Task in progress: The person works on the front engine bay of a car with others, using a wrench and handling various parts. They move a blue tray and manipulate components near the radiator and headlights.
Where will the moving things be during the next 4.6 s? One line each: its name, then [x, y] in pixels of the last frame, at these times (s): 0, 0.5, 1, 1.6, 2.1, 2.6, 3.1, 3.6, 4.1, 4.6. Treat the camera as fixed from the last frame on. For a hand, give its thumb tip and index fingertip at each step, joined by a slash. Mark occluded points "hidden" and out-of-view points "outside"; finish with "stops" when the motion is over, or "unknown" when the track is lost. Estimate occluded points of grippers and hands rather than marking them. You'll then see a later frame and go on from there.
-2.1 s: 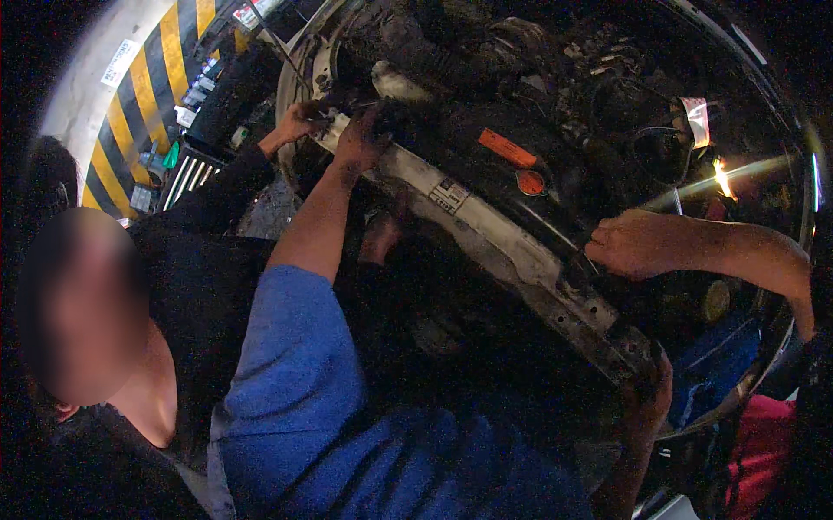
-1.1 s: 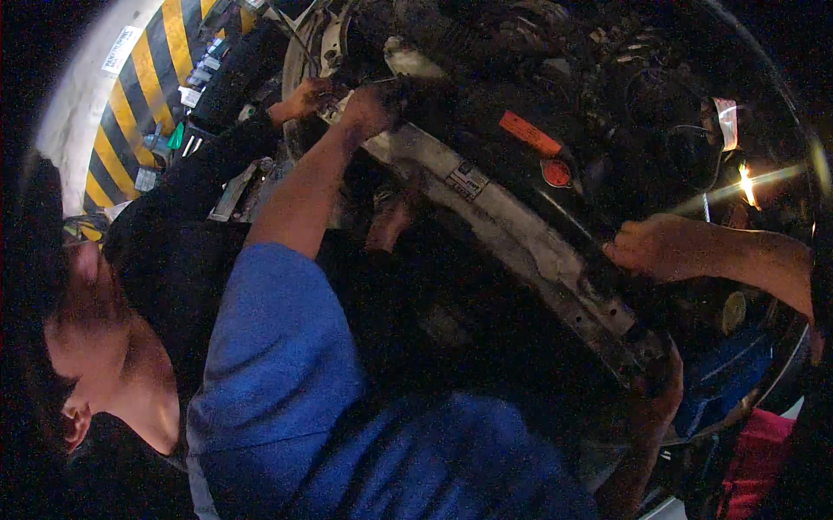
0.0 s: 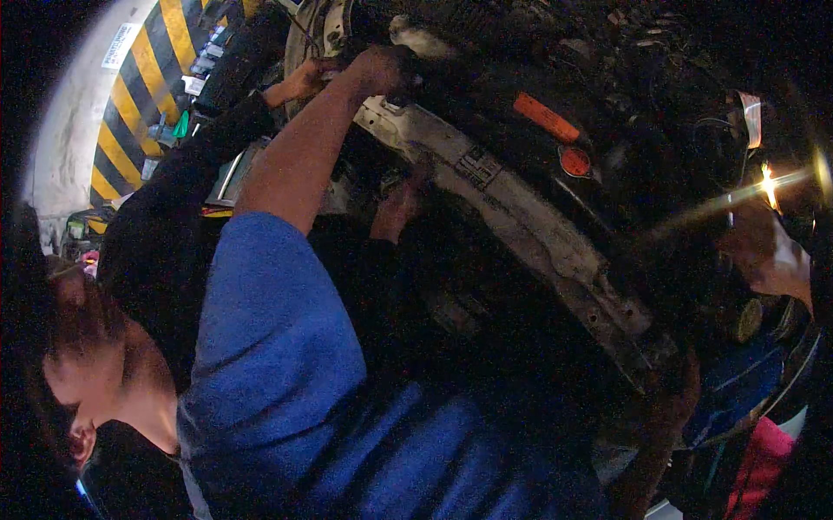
white metal radiator support bar: [518, 214] [525, 217] [526, 214] [540, 241] [532, 239] stops
left hand: [411, 79]/[403, 65] [420, 83]/[409, 69] [408, 83]/[402, 72] [615, 236]/[634, 188] [622, 264]/[647, 228] [624, 256]/[652, 226] [617, 252]/[622, 229] [642, 239]/[648, 213] [638, 244]/[645, 217] [650, 259]/[652, 233]
right hand: [654, 375]/[688, 343] [656, 371]/[689, 346] [659, 376]/[691, 343] [656, 385]/[684, 351] [642, 430]/[677, 405] [645, 287]/[666, 264] [630, 243]/[653, 226] [652, 246]/[664, 238] [647, 247]/[658, 243] [634, 255]/[645, 248]

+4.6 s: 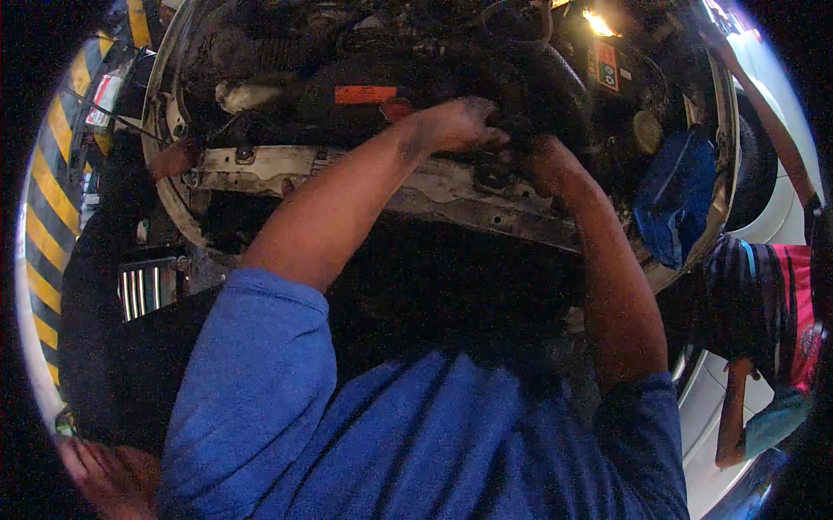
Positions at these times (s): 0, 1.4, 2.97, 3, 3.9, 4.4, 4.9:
black radiator mounting bracket: [491, 166] [485, 187] [496, 166] [494, 167] [488, 170] [494, 173] hidden
left hand: [513, 143]/[505, 125] [474, 161]/[466, 139] [492, 151]/[494, 132] [491, 147]/[493, 130] [486, 149]/[487, 132] [498, 143]/[488, 123] [500, 141]/[494, 128]
right hand: [498, 149]/[508, 141] [542, 178]/[550, 152] [511, 180]/[503, 171] [510, 179]/[502, 169] [499, 170]/[500, 165] [506, 180]/[505, 179] [508, 173]/[509, 166]

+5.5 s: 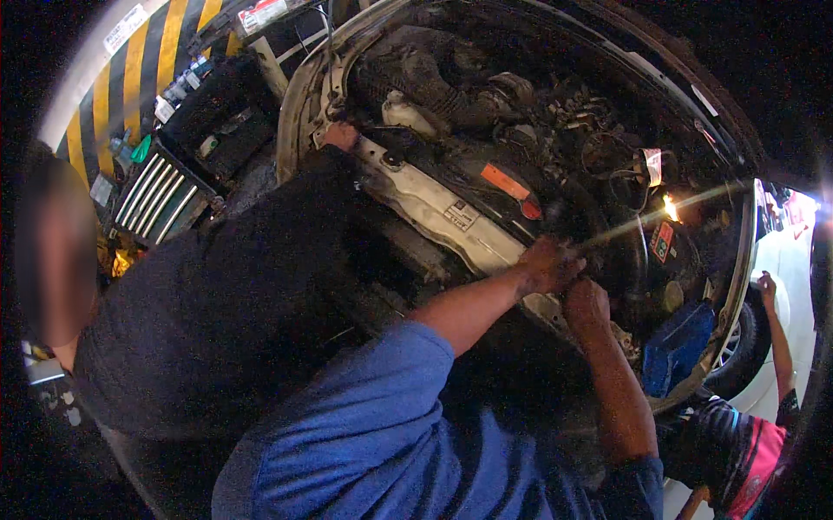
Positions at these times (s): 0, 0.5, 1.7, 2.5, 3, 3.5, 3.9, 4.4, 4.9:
blue plastic tray: [678, 347] [678, 347] [678, 347] [663, 335] [669, 341] [677, 355] [670, 338] stops
left hand: [585, 267]/[586, 250] [571, 274]/[575, 262] [570, 268]/[570, 254] [566, 259]/[552, 244] [580, 265]/[572, 246] [428, 159]/[423, 144] [417, 148]/[422, 135] [416, 151]/[425, 137] [417, 155]/[430, 143]
right hand: [576, 290]/[578, 287] [571, 292]/[574, 288] [568, 297]/[572, 295] [669, 341]/[671, 338] [685, 340]/[687, 337] [698, 358]/[701, 355] [681, 311]/[694, 300] [419, 178]/[421, 171] [422, 177]/[424, 173]

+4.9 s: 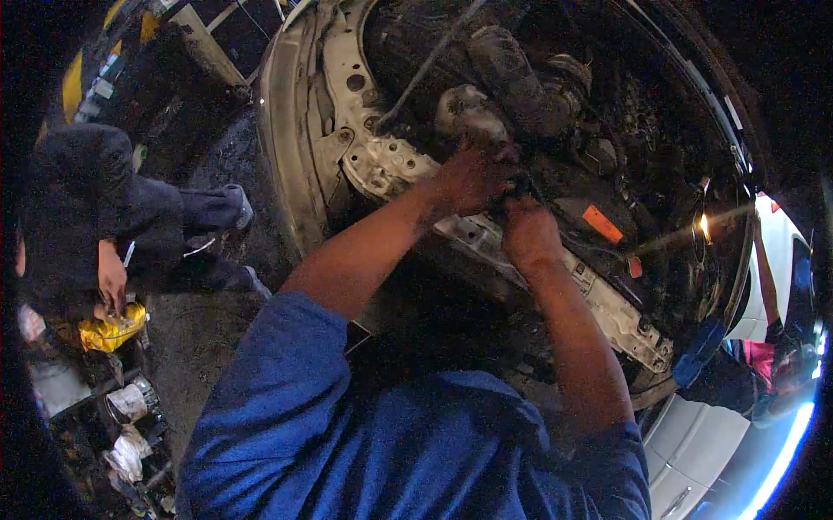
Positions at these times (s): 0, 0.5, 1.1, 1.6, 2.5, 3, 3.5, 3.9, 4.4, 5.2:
black radiator mounting bracket: [508, 198] [502, 203] [514, 213] [502, 198] [496, 193] [499, 190] [503, 192] [503, 186] [481, 181] [481, 189]
left hand: [508, 187]/[518, 167] [510, 178]/[519, 162] [513, 180]/[521, 161] [505, 177]/[516, 161] [497, 173]/[511, 160] [501, 170]/[507, 152] [504, 175]/[518, 161] [501, 173]/[513, 159] [488, 163]/[503, 152] [486, 166]/[496, 149]
right hand: [516, 217]/[512, 207] [514, 212]/[515, 206] [523, 217]/[528, 202] [520, 220]/[512, 201] [498, 212]/[500, 215] [506, 216]/[505, 216] [510, 209]/[510, 205] [503, 213]/[507, 214] [485, 212]/[489, 213] [542, 261]/[544, 250]

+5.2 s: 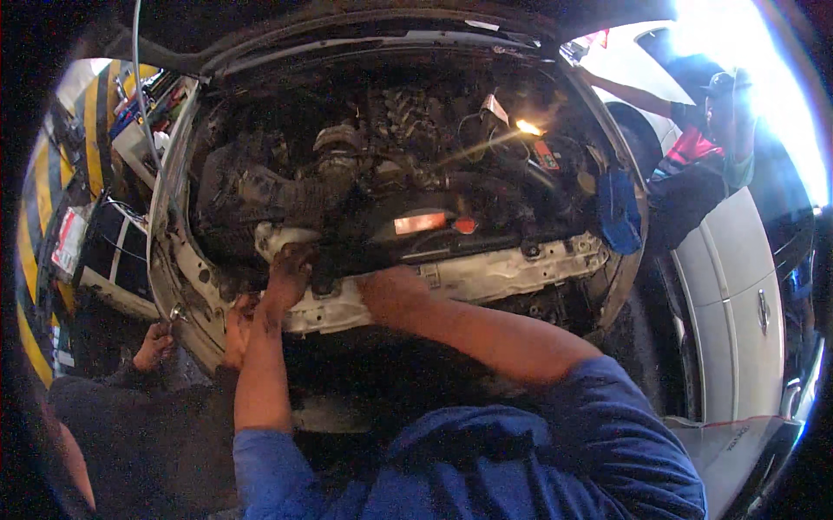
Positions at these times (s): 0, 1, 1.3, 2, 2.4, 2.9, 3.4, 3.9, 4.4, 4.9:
chrome ratchet wrench: hidden [507, 51] [493, 49] [521, 41] [531, 36] [510, 56] [502, 53] [552, 68] [617, 97] [668, 215]
left hand: [312, 265]/[313, 247] [471, 284]/[452, 266] unknown
right hand: [377, 296]/[378, 286] [524, 73]/[523, 69] [497, 58]/[496, 50] [518, 41]/[521, 31] [536, 30]/[538, 22] [516, 60]/[517, 51] [501, 62]/[500, 58] [513, 61]/[513, 51] [610, 101]/[609, 80] [654, 220]/[650, 196]

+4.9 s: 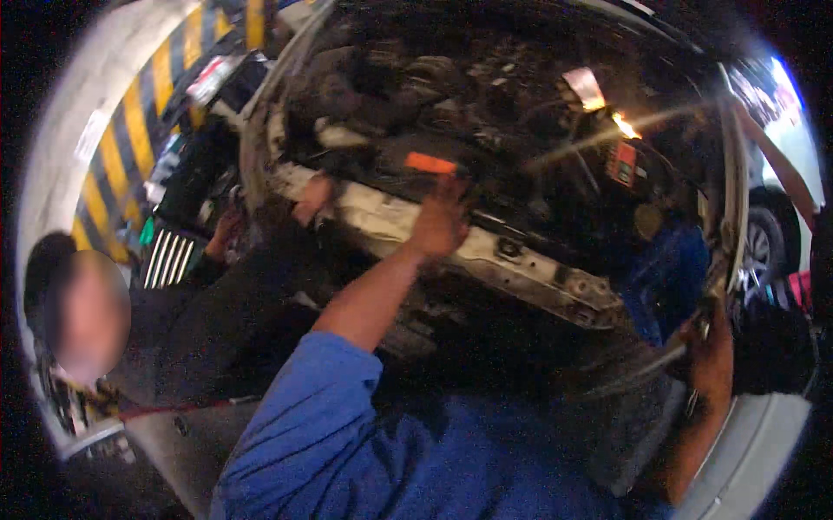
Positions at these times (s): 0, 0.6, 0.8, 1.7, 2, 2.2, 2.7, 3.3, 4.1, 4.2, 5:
chrome ratchet wrench: [703, 322] [666, 421] [659, 435] [750, 173] hidden hidden hidden hidden [733, 138] [731, 230] outside
long T-handle socket wrench: hidden hidden hidden hidden hidden hidden hidden [653, 53] [695, 56] [717, 147] [621, 483]
left hand: [460, 224]/[463, 197] [658, 286]/[662, 281] [650, 290]/[650, 288] [558, 256]/[559, 240] [471, 256]/[469, 247] [468, 267]/[466, 263] [469, 275]/[465, 274] [473, 258]/[472, 255] [476, 230]/[477, 212] [501, 248]/[502, 222] [557, 458]/[573, 431]
right hand: [691, 317]/[711, 284] [657, 402]/[671, 391] [649, 419]/[664, 409] [730, 169]/[730, 160] [646, 48]/[644, 44] [612, 30]/[614, 28] [605, 30]/[607, 27] [614, 16]/[614, 15] [735, 68]/[733, 53] [775, 157]/[775, 136] outside

